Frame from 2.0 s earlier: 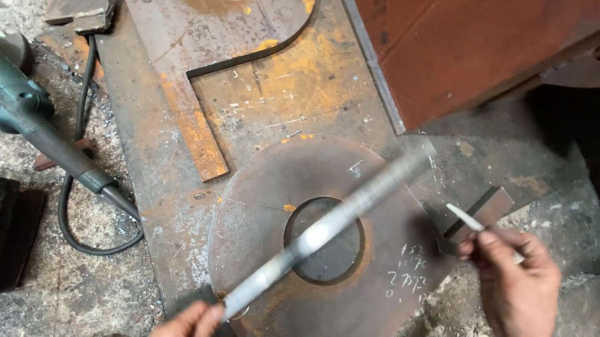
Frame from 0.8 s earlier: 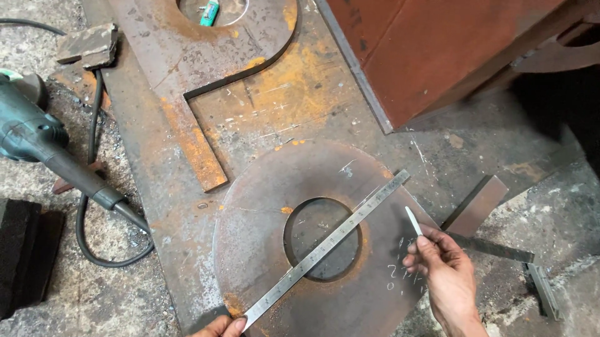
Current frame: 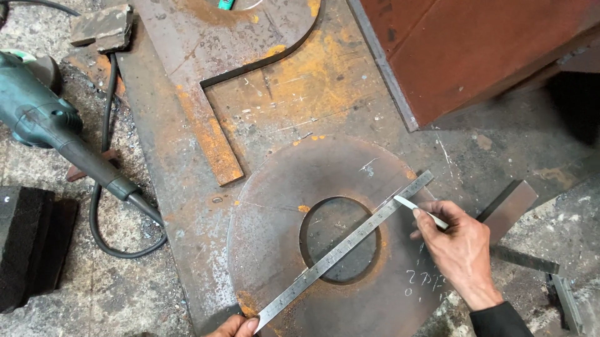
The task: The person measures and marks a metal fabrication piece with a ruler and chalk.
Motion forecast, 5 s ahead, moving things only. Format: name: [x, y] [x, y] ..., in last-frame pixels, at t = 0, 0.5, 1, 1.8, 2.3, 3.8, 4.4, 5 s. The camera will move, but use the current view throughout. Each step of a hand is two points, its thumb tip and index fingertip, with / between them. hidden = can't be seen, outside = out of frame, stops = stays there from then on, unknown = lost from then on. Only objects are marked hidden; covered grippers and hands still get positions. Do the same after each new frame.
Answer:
right hand: [421, 217]/[423, 211] [421, 215]/[424, 208] [423, 214]/[424, 210] [423, 217]/[425, 211] [422, 216]/[423, 212] [421, 208]/[424, 209] [420, 209]/[422, 210] [407, 212]/[411, 216]

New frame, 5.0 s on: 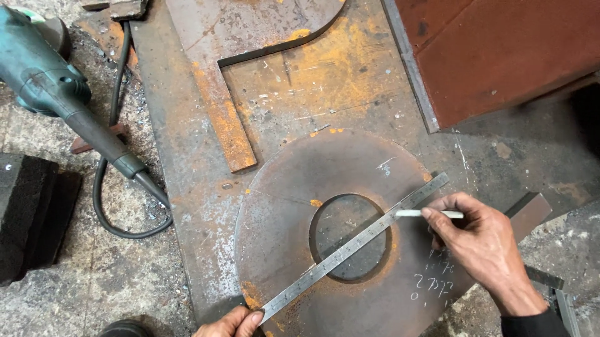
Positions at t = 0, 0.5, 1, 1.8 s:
white chalk stick: [428, 213] [425, 219] [415, 206] [435, 190]
right hand: [425, 214]/[428, 217] [422, 218]/[425, 223] [411, 204]/[417, 210] [435, 189]/[442, 198]

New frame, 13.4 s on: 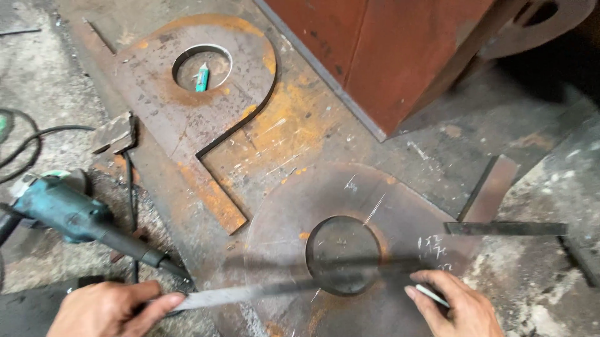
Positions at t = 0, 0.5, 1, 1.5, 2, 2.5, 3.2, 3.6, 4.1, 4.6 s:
steel L-shaped square ruler: [267, 290] [317, 272] [322, 250] [323, 242] stops
white chalk stick: [431, 295] [438, 317] [442, 328] [452, 327] [451, 329] [452, 325] [454, 319] [454, 322] stops
left hand: [176, 304]/[150, 316] [273, 241]/[245, 225] [284, 212]/[270, 186] [287, 224]/[287, 207] [289, 223]/[288, 208] [291, 240]/[295, 213] [292, 242]/[296, 216] [291, 243]/[297, 217] [291, 244]/[296, 216] [295, 249]/[302, 222]

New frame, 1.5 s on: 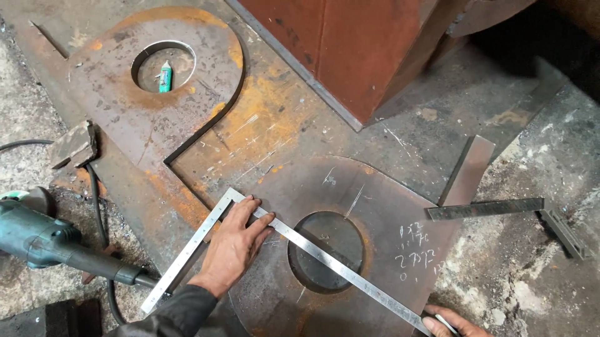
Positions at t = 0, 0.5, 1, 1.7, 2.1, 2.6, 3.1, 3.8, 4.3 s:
steel L-shaped square ruler: [311, 248] [312, 250] [313, 250] [314, 249] [314, 250] [314, 251] [312, 249] [315, 255] [290, 240]
white chalk stick: [445, 324] [445, 326] [444, 324] [446, 318] [446, 320] [446, 321] [445, 323] [457, 295] [304, 233]
left hand: [271, 235]/[270, 217] [272, 234]/[271, 218] [275, 251]/[278, 223] [276, 253]/[279, 225] [276, 254]/[280, 227] [276, 255]/[280, 226] [280, 260]/[286, 232] [278, 260]/[285, 232] [272, 256]/[278, 229]
right hand: [426, 316]/[425, 310] [424, 319]/[426, 311] [427, 320]/[425, 312] [427, 316]/[427, 308] [429, 318]/[427, 310] [428, 318]/[427, 309] [430, 319]/[427, 314] [444, 295]/[440, 290] [303, 238]/[301, 226]

